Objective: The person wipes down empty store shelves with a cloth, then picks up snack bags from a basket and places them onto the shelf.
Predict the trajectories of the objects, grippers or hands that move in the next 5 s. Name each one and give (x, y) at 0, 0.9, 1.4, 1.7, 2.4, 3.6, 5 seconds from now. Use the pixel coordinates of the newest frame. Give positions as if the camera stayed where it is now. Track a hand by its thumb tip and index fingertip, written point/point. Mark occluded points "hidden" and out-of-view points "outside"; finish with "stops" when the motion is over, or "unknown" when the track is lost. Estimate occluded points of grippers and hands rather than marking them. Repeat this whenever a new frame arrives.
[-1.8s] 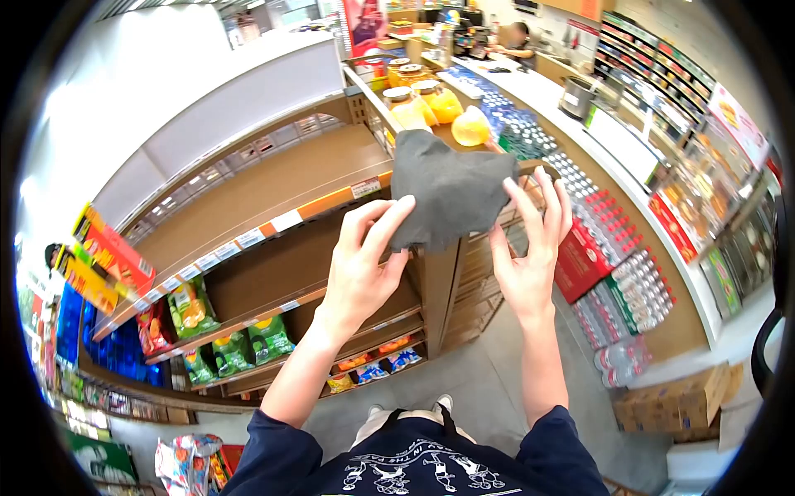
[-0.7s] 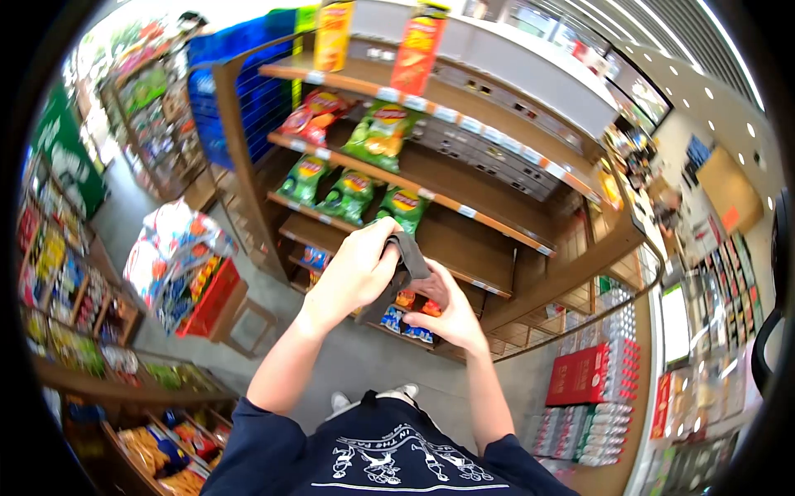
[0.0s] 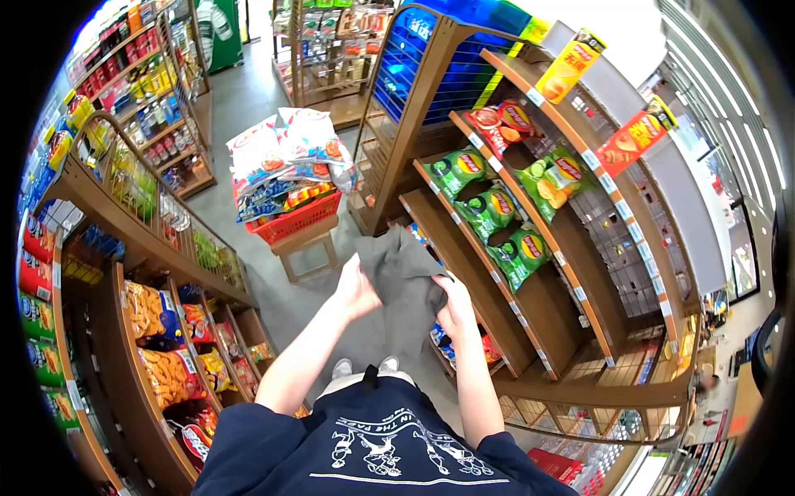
dark gray cleaning cloth: (401, 283) (436, 296) (430, 312) (431, 278) (425, 240) (439, 238) (423, 208)
left hand: (367, 244)/(400, 247) (429, 301)/(431, 280) (427, 302)/(422, 284) (421, 257)/(414, 254) (408, 240)/(407, 241) (421, 234)/(420, 219) (418, 228)/(421, 221)
right hand: (435, 274)/(429, 268) (443, 312)/(450, 286) (431, 306)/(430, 303) (427, 266)/(423, 266) (434, 224)/(436, 228) (431, 220)/(437, 221) (426, 212)/(425, 208)

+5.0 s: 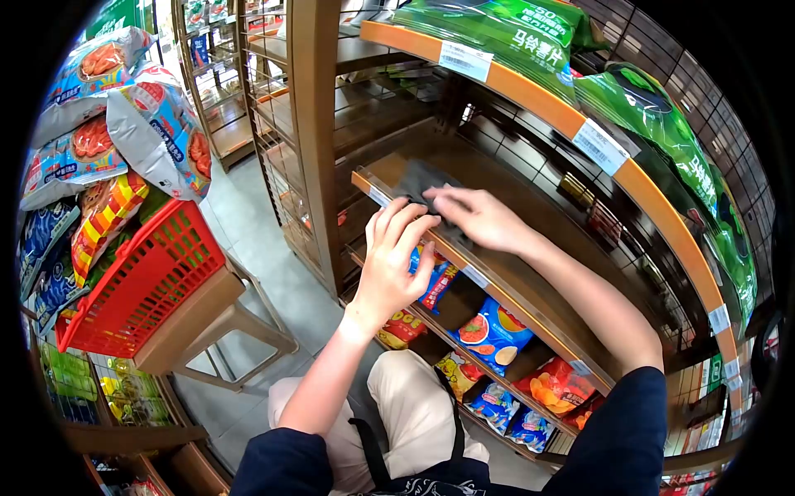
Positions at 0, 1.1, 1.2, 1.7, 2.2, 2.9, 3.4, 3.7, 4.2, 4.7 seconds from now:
dark gray cleaning cloth: (426, 190) (450, 192) (440, 195) (433, 172) (468, 195) (472, 198) (464, 180) (497, 202) (499, 227) (519, 206)
left hand: (428, 247)/(434, 222) (417, 243)/(429, 219) (416, 243)/(427, 218) (418, 234)/(428, 217) (432, 225)/(437, 211) (429, 221)/(438, 213) (426, 219)/(435, 209) (426, 223)/(438, 213) (423, 217)/(433, 208) (420, 220)/(433, 208)
right hand: (439, 196)/(431, 191) (449, 192)/(442, 189) (446, 197)/(433, 188) (426, 175)/(432, 161) (456, 218)/(459, 196) (454, 210)/(462, 187) (454, 177)/(457, 161) (489, 202)/(490, 184) (493, 243)/(483, 214) (515, 209)/(519, 192)

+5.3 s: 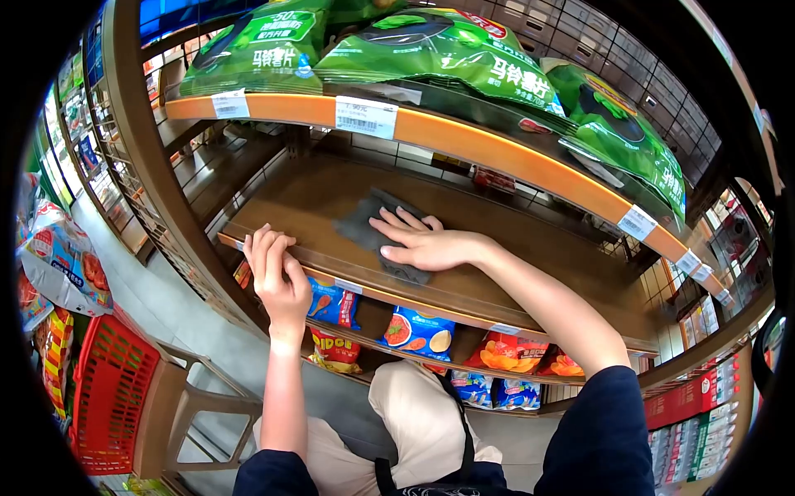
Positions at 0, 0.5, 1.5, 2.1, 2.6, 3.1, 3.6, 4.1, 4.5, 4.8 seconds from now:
dark gray cleaning cloth: (383, 232) (423, 207) (457, 247) (458, 244) (458, 246) (462, 248) (461, 246) (477, 270) (490, 228) (504, 268)
left hand: (280, 255)/(286, 241) (281, 256)/(287, 240) (314, 260)/(323, 246) (465, 263)/(449, 233) (466, 263)/(448, 229) (464, 261)/(447, 226) (463, 261)/(449, 226) (483, 282)/(460, 254) (506, 239)/(499, 212) (515, 287)/(510, 252)
right hand: (381, 253)/(374, 223) (419, 213)/(426, 193) (502, 336)/(528, 279) (507, 333)/(520, 290) (510, 321)/(521, 287) (509, 322)/(525, 293) (511, 335)/(529, 310) (511, 328)/(526, 315) stops

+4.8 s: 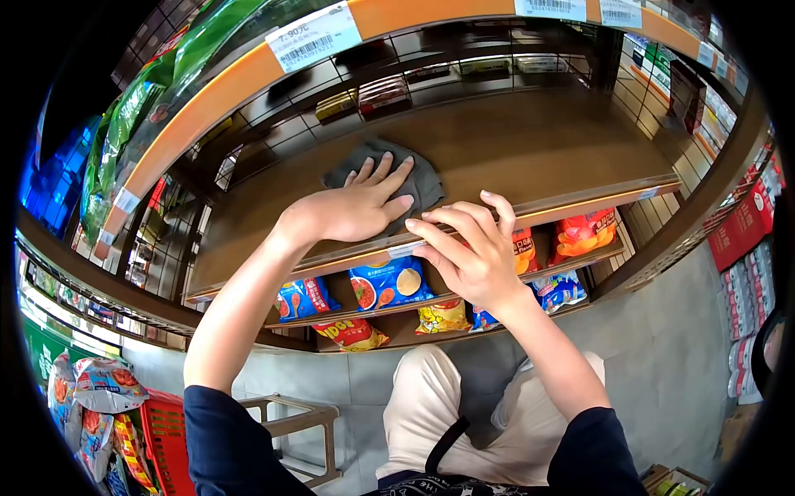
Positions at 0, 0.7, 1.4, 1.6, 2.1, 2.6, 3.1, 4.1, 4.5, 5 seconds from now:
dark gray cleaning cloth: (391, 184) (418, 154) (439, 131) (459, 163) (464, 154) (469, 145) (473, 137) (529, 159) (536, 131) (557, 148)
right hand: (422, 248)/(414, 225) (427, 248)/(423, 226) (529, 205)/(530, 198) (533, 213)/(538, 196) (536, 212)/(537, 198) (537, 213)/(537, 200) (538, 212)/(538, 198) (592, 201)/(594, 183) (587, 200)/(588, 183) (587, 206)/(592, 184)

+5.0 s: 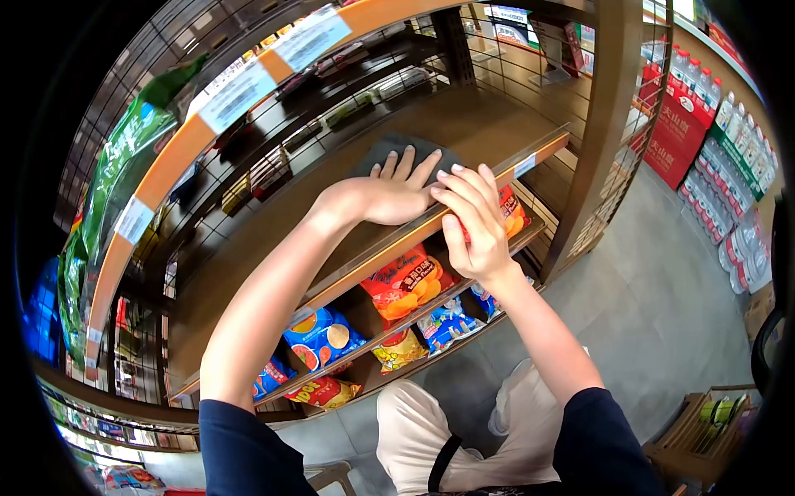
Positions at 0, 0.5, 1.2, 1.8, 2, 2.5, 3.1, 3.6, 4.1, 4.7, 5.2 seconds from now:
dark gray cleaning cloth: (407, 167) (430, 137) (456, 126) (496, 113) (515, 114) (391, 134) (149, 353) (187, 438) (174, 403) (191, 404) (199, 403)
left hand: (442, 187)/(430, 153) (448, 139)/(437, 119) (479, 134)/(471, 112) (508, 122)/(512, 103) (523, 139)/(533, 124) (381, 127)/(392, 111) (135, 360)/(120, 341) (195, 442)/(178, 438) (179, 403)/(167, 402) (192, 408)/(179, 400) (204, 389)/(186, 392)
right hand: (445, 214)/(439, 192) (519, 153)/(517, 135) (538, 157)/(523, 145) (538, 162)/(525, 144) (535, 166)/(524, 143) (547, 156)/(517, 143) (199, 337)/(194, 330) (210, 423)/(207, 415) (210, 388)/(200, 375) (223, 390)/(208, 366) (240, 386)/(216, 354)

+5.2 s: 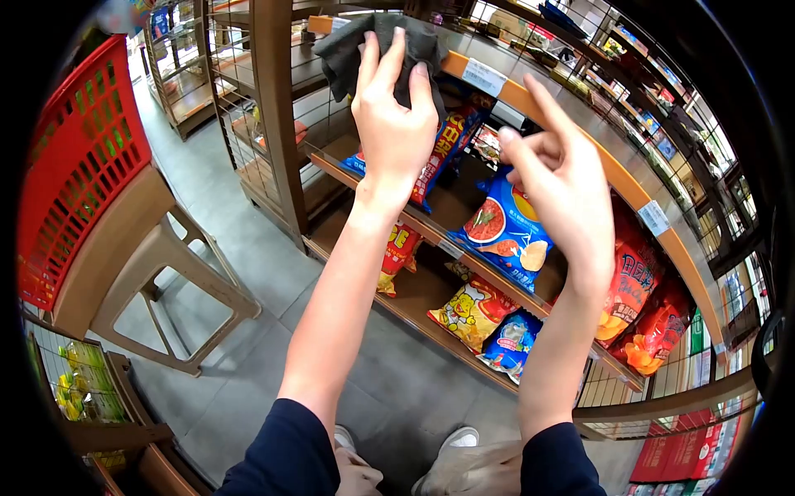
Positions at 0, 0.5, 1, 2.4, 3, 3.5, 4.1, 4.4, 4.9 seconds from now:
dark gray cleaning cloth: (379, 56) (394, 56) (441, 88) (509, 124) (572, 154) (565, 153) (611, 200) (620, 217) (620, 216)
left hand: (422, 65)/(401, 31) (426, 82)/(428, 47) (494, 107)/(465, 77) (529, 132)/(525, 107) (594, 187)/(597, 146) (571, 183)/(595, 154) (612, 236)/(641, 212) (617, 246)/(648, 227) (615, 235)/(646, 215)
right hand: (506, 138)/(528, 91) (475, 128)/(508, 82) (486, 146)/(517, 86) (525, 164)/(550, 111) (565, 216)/(626, 143) (676, 245)/(692, 210) (650, 253)/(669, 214) (649, 263)/(671, 221) (648, 271)/(674, 223)

